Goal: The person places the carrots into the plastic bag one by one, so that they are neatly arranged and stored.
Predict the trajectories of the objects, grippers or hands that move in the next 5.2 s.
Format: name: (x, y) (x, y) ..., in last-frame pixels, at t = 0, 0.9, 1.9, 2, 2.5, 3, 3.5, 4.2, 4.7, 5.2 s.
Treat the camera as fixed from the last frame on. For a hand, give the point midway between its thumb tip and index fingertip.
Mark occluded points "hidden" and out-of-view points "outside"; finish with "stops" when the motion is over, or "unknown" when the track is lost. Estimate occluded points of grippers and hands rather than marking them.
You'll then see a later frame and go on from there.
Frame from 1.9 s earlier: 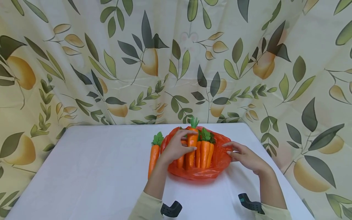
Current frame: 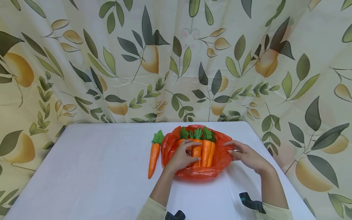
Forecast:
orange carrot with broad green leaves: (154, 158) (154, 158) (154, 158) (154, 158) (154, 158) (154, 158) (154, 158) (142, 162) stops
left hand: (207, 151) (205, 150) (198, 145) (197, 144) (183, 141) (170, 141) (166, 147) (157, 150) stops

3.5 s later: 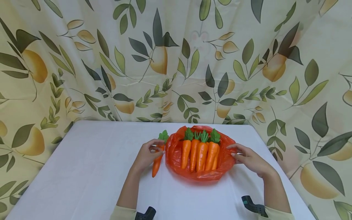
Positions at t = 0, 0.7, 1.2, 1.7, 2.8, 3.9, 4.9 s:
orange carrot with broad green leaves: (158, 160) (153, 159) (152, 157) (152, 157) (150, 154) (153, 141) (164, 138)
left hand: (171, 146) (162, 149) (159, 149) (160, 150) (159, 147) (161, 136) (168, 132)

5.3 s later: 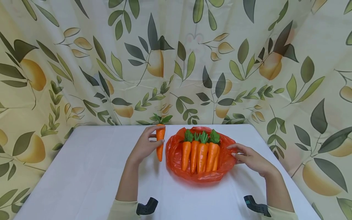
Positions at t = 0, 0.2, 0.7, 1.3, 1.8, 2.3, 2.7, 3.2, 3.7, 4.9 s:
orange carrot with broad green leaves: (160, 141) (164, 141) (170, 143) (178, 144) (185, 147) (192, 151) (193, 155) stops
left hand: (171, 134) (174, 134) (181, 136) (189, 137) (196, 140) (202, 144) (203, 147) (203, 149) stops

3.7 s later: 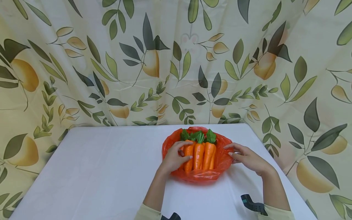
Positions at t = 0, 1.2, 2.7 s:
left hand: (199, 150) (198, 150) (151, 142)

